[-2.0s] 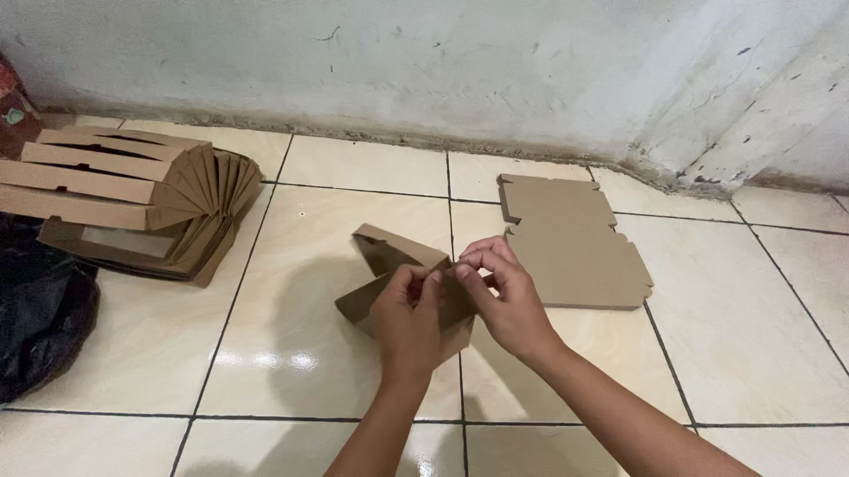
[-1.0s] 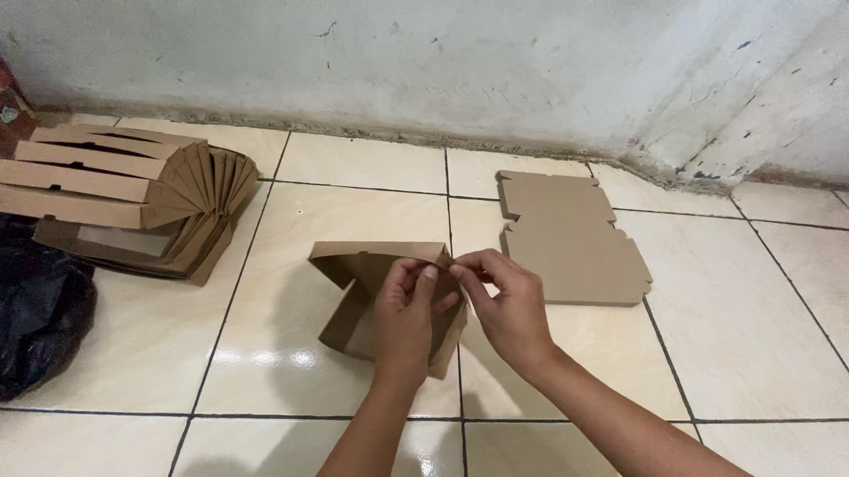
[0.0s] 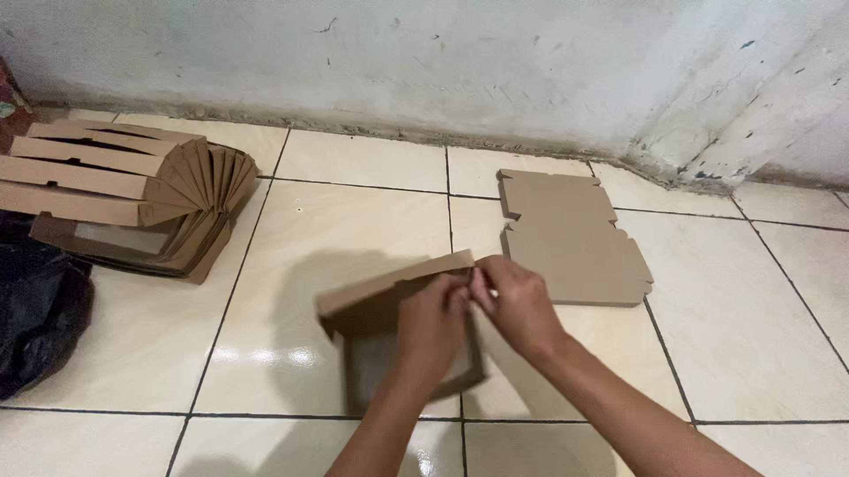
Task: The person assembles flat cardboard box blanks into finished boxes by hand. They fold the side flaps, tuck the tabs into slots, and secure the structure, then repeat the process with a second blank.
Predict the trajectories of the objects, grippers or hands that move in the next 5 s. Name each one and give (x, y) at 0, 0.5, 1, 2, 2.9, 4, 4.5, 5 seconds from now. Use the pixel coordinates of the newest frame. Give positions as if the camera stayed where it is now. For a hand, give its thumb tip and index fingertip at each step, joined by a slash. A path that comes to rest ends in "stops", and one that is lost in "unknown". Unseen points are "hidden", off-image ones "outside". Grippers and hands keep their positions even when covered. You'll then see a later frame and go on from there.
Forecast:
folded brown cardboard box: (398, 331) (451, 350) (429, 344) (462, 348) (396, 329) (385, 240) (386, 250) (366, 281)
left hand: (462, 289)/(467, 287) (441, 297)/(436, 280) (393, 292)/(401, 282) (419, 293)/(430, 271) (414, 295)/(402, 291) (319, 253)/(333, 247) (336, 219)/(358, 240) (317, 213)/(374, 240)
right hand: (471, 275)/(477, 271) (477, 271)/(483, 266) (486, 270)/(495, 267) (503, 252)/(499, 255) (438, 313)/(439, 287) (441, 210)/(458, 185) (447, 239)/(456, 259) (402, 298)/(382, 304)

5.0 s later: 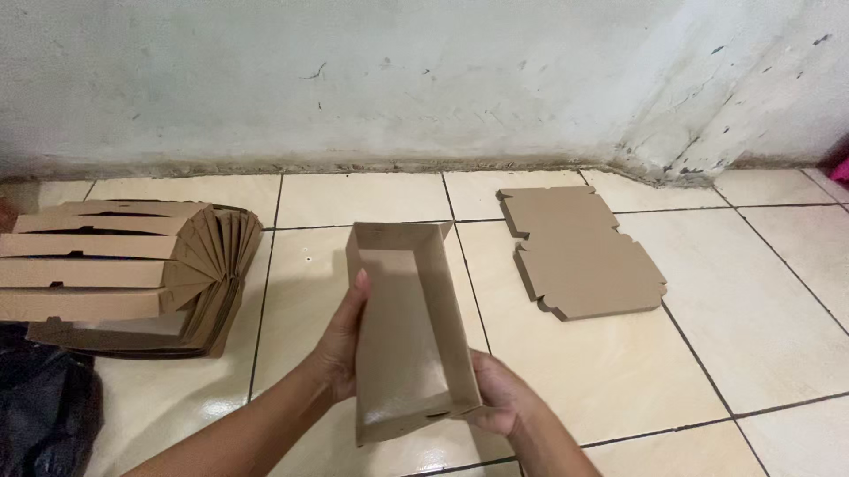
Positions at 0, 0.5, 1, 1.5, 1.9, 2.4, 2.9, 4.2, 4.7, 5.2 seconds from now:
folded brown cardboard box: (411, 329) (385, 296) (348, 284) (266, 281) (229, 280) (207, 291) (205, 278) (346, 242) stops
stack of nested cardboard boxes: (133, 276) (133, 276) (133, 276) (89, 232) (21, 250) outside outside stops
brown cardboard box blank: (580, 250) (580, 250) (580, 250) (580, 250) (580, 250) (580, 250) (580, 250) (580, 250) (572, 229) (582, 242)
left hand: (363, 273)/(411, 285) (341, 285)/(362, 284) (248, 364)/(257, 334) (171, 322)/(186, 290) (134, 316)/(129, 303) (73, 333)/(40, 316) (150, 321)/(153, 326) (557, 289)/(553, 273) (582, 305)/(569, 284) (573, 296)/(566, 289)
right hand: (449, 340)/(425, 346) (455, 314)/(453, 334) (406, 297)/(413, 292) (330, 286)/(339, 287) (301, 281)/(311, 283) (284, 282)/(294, 280) (282, 271)/(295, 277) (574, 301)/(567, 252) (619, 304)/(602, 270) (624, 301)/(618, 279)

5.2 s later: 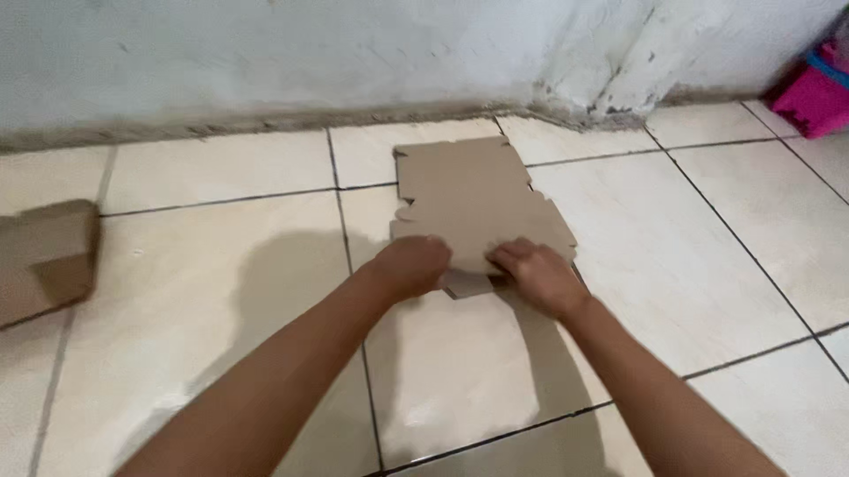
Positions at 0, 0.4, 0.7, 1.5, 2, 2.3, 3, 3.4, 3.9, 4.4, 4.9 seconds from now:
brown cardboard box blank: (475, 207) (372, 286) (329, 297) (272, 310) (247, 374) (246, 376) (283, 363) (286, 357) (277, 372) (272, 373) (263, 377)
left hand: (436, 276)/(432, 268) (309, 360)/(314, 344) (292, 379)/(294, 372) (283, 428)/(282, 373) outside/(259, 452) (274, 473)/(271, 429) (234, 308)/(238, 314) (247, 272)/(258, 256) (256, 308)/(257, 285) (260, 316)/(223, 285) (268, 378)/(272, 342)
right hand: (491, 279)/(484, 254) (403, 360)/(394, 339) (366, 388)/(355, 370) (290, 387)/(313, 332) (295, 463)/(312, 389) (292, 460)/(316, 385) (287, 285)/(284, 255) (283, 286)/(284, 250) (284, 307)/(276, 282) (287, 307)/(317, 285) (285, 293)/(255, 255)

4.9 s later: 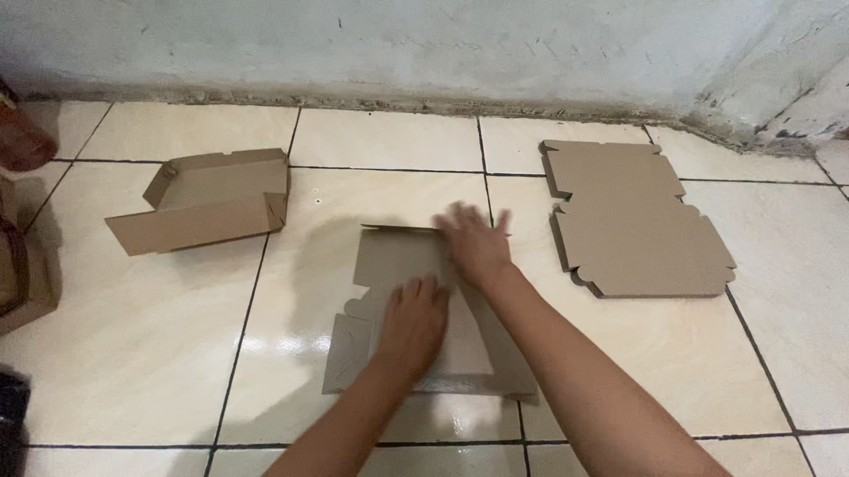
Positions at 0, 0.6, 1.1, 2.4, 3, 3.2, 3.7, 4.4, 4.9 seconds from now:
brown cardboard box blank: (431, 315) (427, 332) (416, 356) (419, 349) (428, 333) (429, 328) (445, 332) (445, 341) (439, 344)
left hand: (438, 316)/(441, 287) (452, 340)/(429, 298) (439, 396)/(427, 367) (400, 308)/(372, 276) (438, 360)/(424, 315) (443, 349)/(431, 318) (450, 366)/(440, 347) (459, 372)/(453, 344) (378, 421)/(361, 422)
right hand: (455, 246)/(435, 208) (462, 260)/(445, 242) (443, 359)/(425, 335) (432, 407)/(419, 314) (452, 296)/(439, 266) (456, 336)/(467, 328) (452, 390)/(456, 366) (423, 304)/(430, 294) (422, 321)/(423, 294)

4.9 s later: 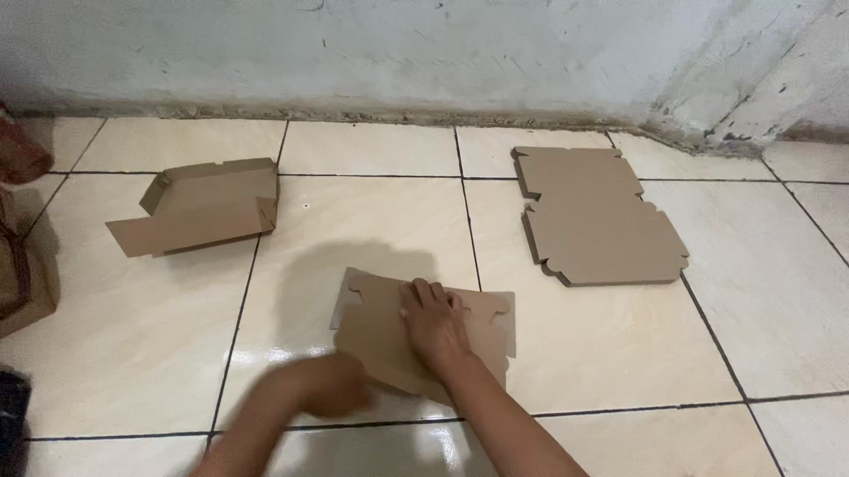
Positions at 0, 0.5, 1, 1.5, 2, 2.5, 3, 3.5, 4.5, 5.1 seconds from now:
brown cardboard box blank: (422, 334) (427, 341) (425, 347) (406, 273) (458, 355) (472, 363) (476, 357) (478, 359) (480, 355) (474, 363)
left hand: (366, 402)/(350, 406) (408, 326)/(402, 291) (391, 306)/(376, 276) (313, 275)/(300, 287) (369, 331)/(364, 321) (402, 351)/(385, 313) (407, 348)/(381, 302) (410, 357)/(382, 294) (415, 351)/(385, 290) (414, 343)/(387, 293)
right hand: (406, 313)/(407, 288) (427, 320)/(425, 292) (449, 377)/(464, 303) (487, 293)/(475, 267) (570, 324)/(567, 275) (405, 282)/(393, 264) (394, 279)/(390, 267) (392, 312)/(380, 297) (409, 307)/(395, 295) (435, 297)/(436, 264)

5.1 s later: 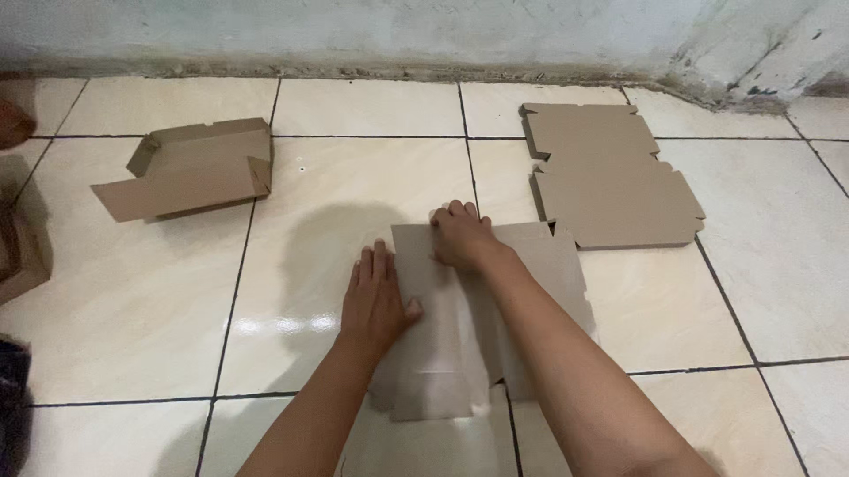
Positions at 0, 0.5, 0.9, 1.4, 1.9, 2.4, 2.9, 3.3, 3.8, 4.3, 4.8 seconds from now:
brown cardboard box blank: (475, 318) (477, 319) (475, 323) (471, 319) (477, 325) (446, 335) (435, 337) (420, 334) (405, 340) (398, 341) (368, 335)
left hand: (414, 300)/(385, 251) (427, 296)/(402, 242) (424, 298)/(404, 251) (420, 289)/(407, 257) (422, 287)/(421, 253) (422, 287)/(435, 253) (422, 296)/(438, 254) (423, 288)/(416, 257) (435, 290)/(446, 249) (429, 301)/(436, 256) (401, 306)/(422, 250)
right hand: (434, 254)/(435, 220) (445, 250)/(429, 235) (450, 243)/(430, 216) (433, 247)/(428, 250) (452, 277)/(443, 263) (462, 264)/(459, 243) (467, 276)/(463, 266) (483, 268)/(485, 246) (480, 291)/(466, 266) (508, 311)/(498, 279) (481, 259)/(477, 243)

